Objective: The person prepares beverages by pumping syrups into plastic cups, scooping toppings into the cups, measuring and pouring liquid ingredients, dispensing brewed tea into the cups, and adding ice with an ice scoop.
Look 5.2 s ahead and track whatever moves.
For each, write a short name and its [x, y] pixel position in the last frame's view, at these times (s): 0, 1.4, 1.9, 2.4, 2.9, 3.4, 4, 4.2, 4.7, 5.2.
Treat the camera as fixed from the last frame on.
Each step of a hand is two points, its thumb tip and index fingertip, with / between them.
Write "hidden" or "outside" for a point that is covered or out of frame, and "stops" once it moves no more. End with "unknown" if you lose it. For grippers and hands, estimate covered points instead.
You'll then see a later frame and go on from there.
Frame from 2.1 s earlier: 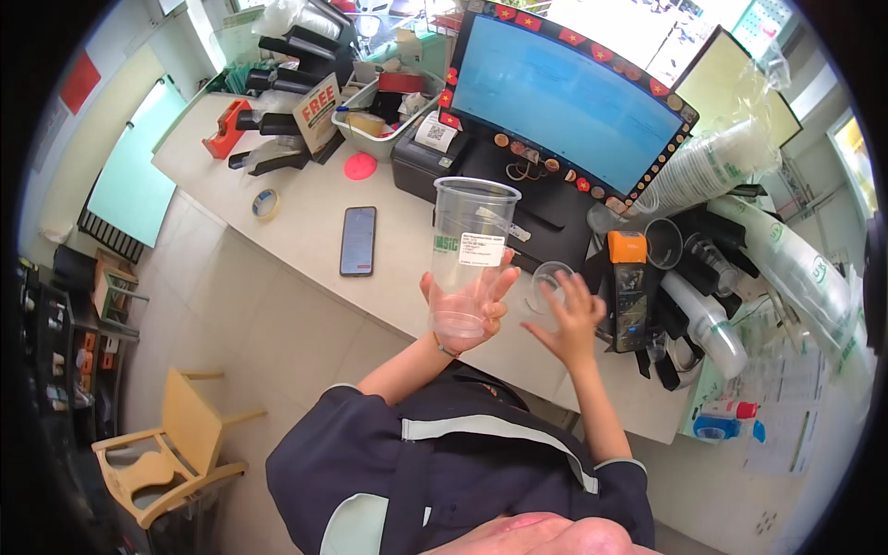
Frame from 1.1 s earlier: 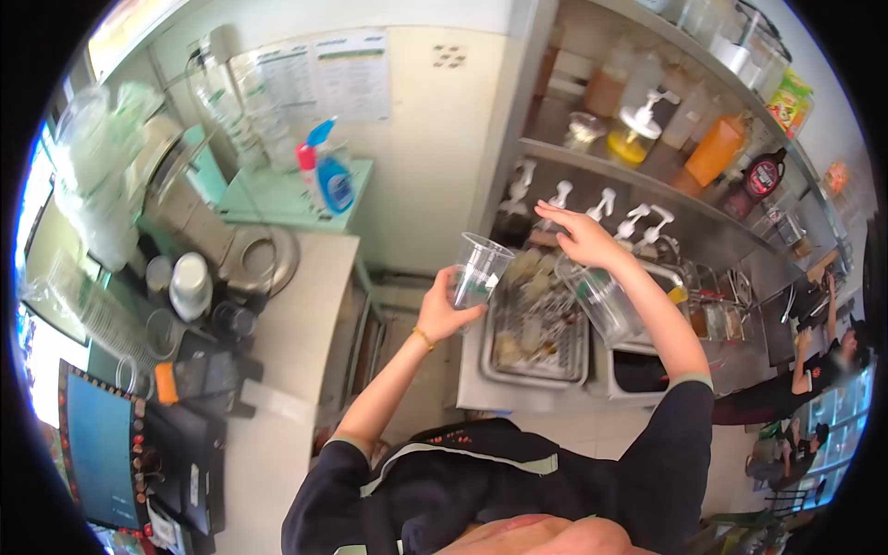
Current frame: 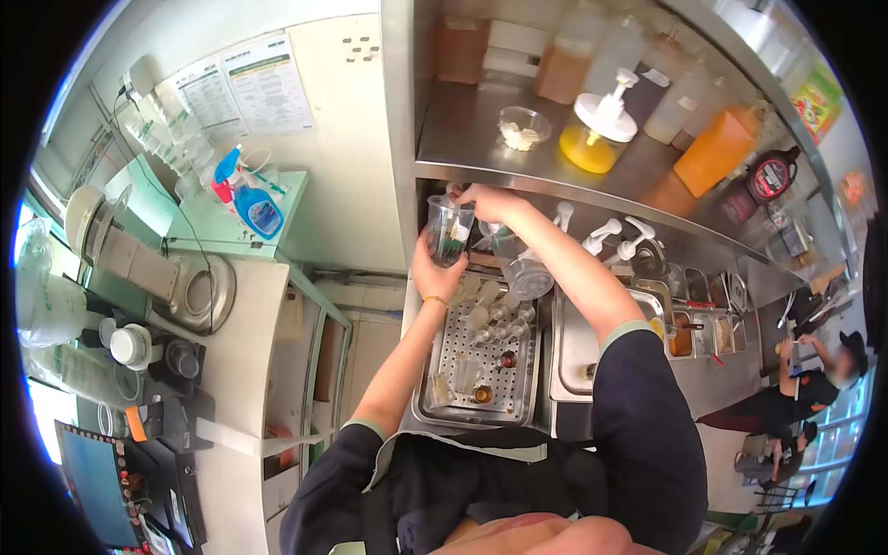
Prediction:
clear plastic cup with label: [447, 230] [591, 107] [521, 252] [532, 251] stops
clear plastic cup with label: [516, 258] [696, 162] [705, 298] [628, 283] [626, 292] [627, 295] [622, 296] [612, 300] stops
left hand: [465, 256]/[427, 229] [597, 162]/[580, 96] [536, 296]/[509, 245] [539, 285]/[520, 243] [539, 285]/[515, 247] stops
right hand: [481, 208]/[447, 196] [661, 93]/[634, 84] [681, 238]/[650, 224] [586, 240]/[558, 215] [586, 244]/[554, 219] [587, 243]/[558, 213] [592, 243]/[564, 210] [588, 254]/[554, 221] [584, 251]/[555, 217] [582, 247]/[553, 222]

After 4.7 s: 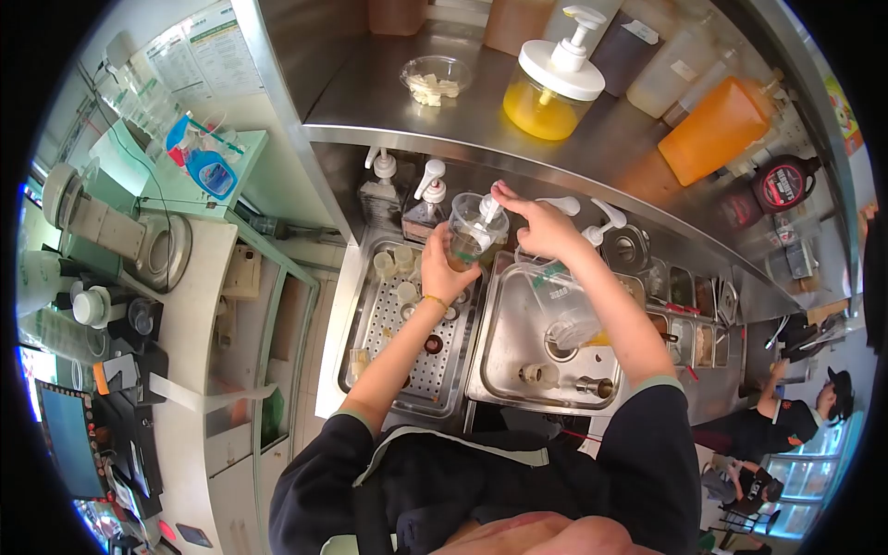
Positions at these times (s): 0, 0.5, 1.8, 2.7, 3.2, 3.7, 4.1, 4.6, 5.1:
clear plastic cup with label: [473, 230] [474, 230] [540, 302] stops
clear plastic cup with label: [558, 298] [562, 300] [648, 114] [534, 263] [322, 281] [367, 238] [369, 223] [373, 204] [372, 195]
left hand: [475, 265]/[447, 224] [475, 265]/[446, 226] [420, 332]/[395, 306] [541, 437]/[399, 232] [304, 429]/[282, 275] [375, 276]/[361, 245] [361, 256]/[366, 230] [363, 238]/[367, 211] [361, 231]/[367, 204]
right hand: [529, 232]/[494, 189] [526, 227]/[492, 194] [677, 62]/[686, 85] [494, 359]/[639, 189] [441, 38]/[312, 61] [373, 131]/[384, 128] [377, 131]/[388, 125] [400, 130]/[408, 120] [402, 126]/[396, 126]

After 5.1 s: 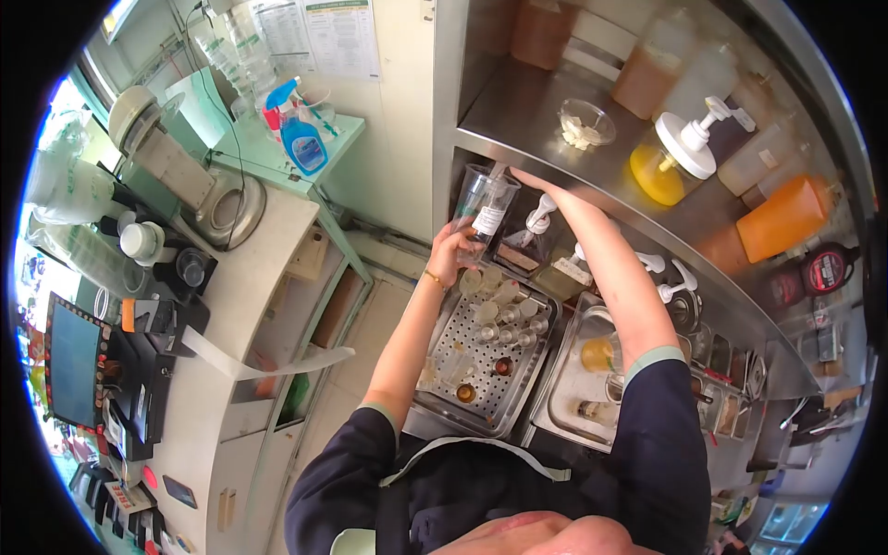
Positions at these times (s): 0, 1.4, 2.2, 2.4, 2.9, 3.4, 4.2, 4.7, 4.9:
clear plastic cup with label: [480, 211] [633, 147] [657, 124] [659, 123] [639, 167] [588, 280] [648, 281] [639, 271] [638, 271]
left hand: [464, 243]/[471, 218] [615, 220]/[585, 150] [637, 178]/[617, 114] [642, 180]/[622, 117] [624, 226]/[610, 161] [568, 321]/[563, 274] [630, 308]/[628, 264] [619, 292]/[621, 261] [618, 291]/[621, 255]
right hand: [523, 153]/[516, 151] [770, 106]/[744, 99] [738, 107]/[717, 113] [741, 103]/[726, 108] [774, 168]/[757, 161] [642, 280]/[652, 257] [676, 242]/[674, 231] [667, 254]/[668, 244] [671, 251]/[675, 242]

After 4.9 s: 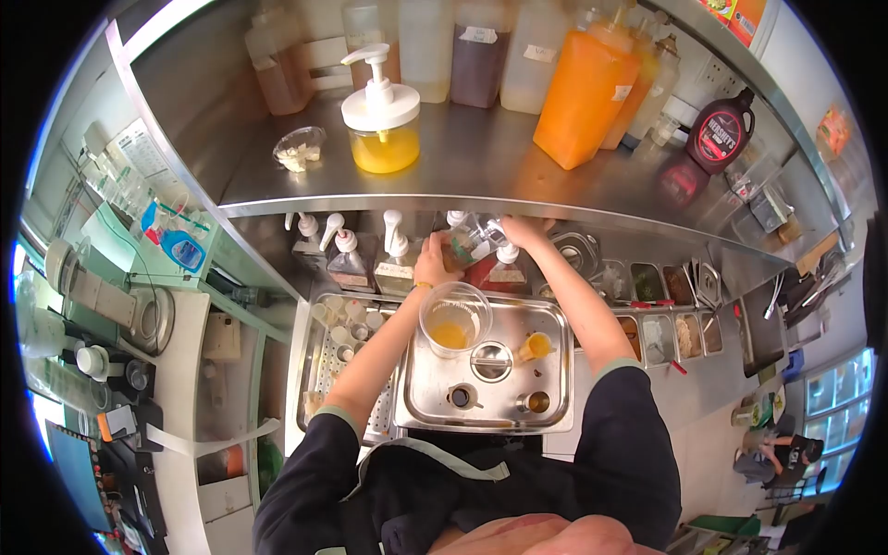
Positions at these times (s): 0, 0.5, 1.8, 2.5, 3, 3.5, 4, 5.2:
clear plastic cup with label: [470, 241] [471, 250] [469, 253] [470, 254] [461, 246] [312, 303] [291, 368] [367, 393]
left hand: [458, 269]/[444, 234] [462, 275]/[456, 239] [459, 279]/[457, 248] [465, 280]/[456, 249] [433, 273]/[432, 236] [344, 365]/[299, 299] [268, 427]/[310, 351] [354, 440]/[365, 376]
right hand: [502, 206]/[510, 194] [492, 214]/[497, 219] [501, 220]/[503, 212] [498, 216]/[495, 210] [503, 232]/[512, 208] [467, 379]/[474, 280] outside [438, 514]/[437, 504]

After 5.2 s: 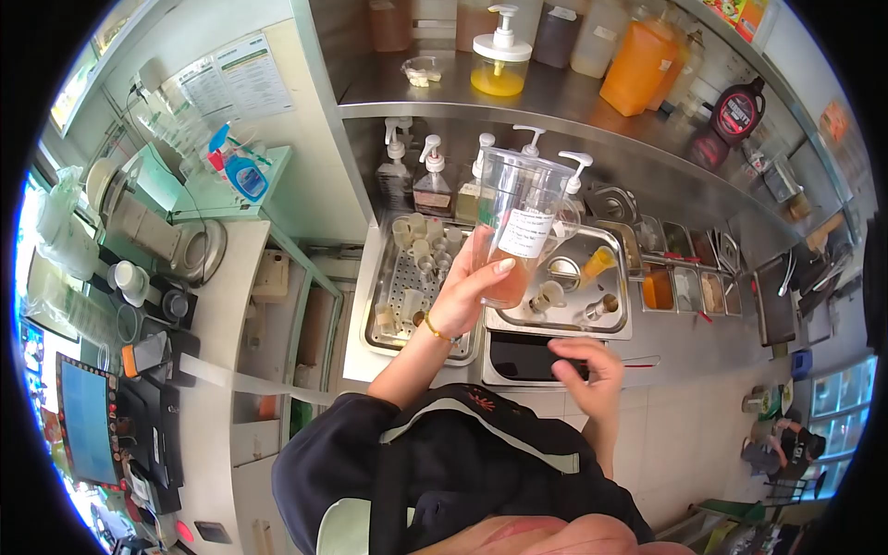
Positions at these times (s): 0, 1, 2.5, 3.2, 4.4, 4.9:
clear plastic cup with label: [558, 226] [591, 237] hidden [710, 352] stops
clear plastic cup with label: [516, 226] [478, 216] [771, 387] [735, 271] [690, 318] [652, 312]
metal spoon with red handle: hidden hidden hidden [703, 307] [664, 291] [667, 296]
left hand: [507, 263]/[506, 222] [471, 254]/[478, 216] [764, 409]/[765, 379] [742, 293]/[729, 273] [702, 333]/[680, 315] [664, 336]/[640, 322]
right hand: [555, 366]/[558, 350] [589, 186]/[611, 196] [721, 371]/[738, 344] [704, 317]/[709, 310] [666, 295]/[668, 297] [675, 291]/[675, 300]

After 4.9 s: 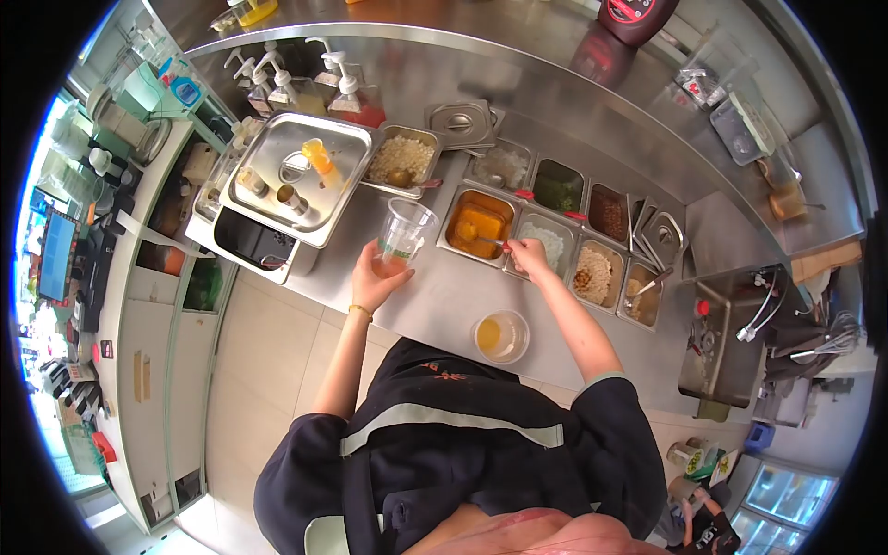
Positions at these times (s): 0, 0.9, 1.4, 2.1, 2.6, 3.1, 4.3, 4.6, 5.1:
clear plastic cup with label: [401, 236] [390, 240] [420, 239] [453, 194] [484, 161] [573, 186] [572, 182] [593, 176] [605, 176]
metal spoon with red handle: [488, 241] [492, 235] [527, 193] [581, 180] [565, 264] [627, 313] [547, 231] [550, 225] [568, 219]
left hand: [408, 274]/[383, 245] [398, 275]/[373, 250] [422, 274]/[399, 246] [459, 230]/[454, 195] [478, 209]/[498, 172] [562, 235]/[577, 199] [580, 220]/[576, 194] [605, 212]/[588, 183] [614, 213]/[602, 186]
right hand: [508, 239]/[506, 253] [513, 235]/[512, 246] [559, 200]/[558, 211] [608, 215]/[601, 214] [583, 287]/[572, 294] [632, 332]/[620, 331] [568, 213]/[580, 221] [561, 188]/[568, 193] [581, 226]/[581, 215]

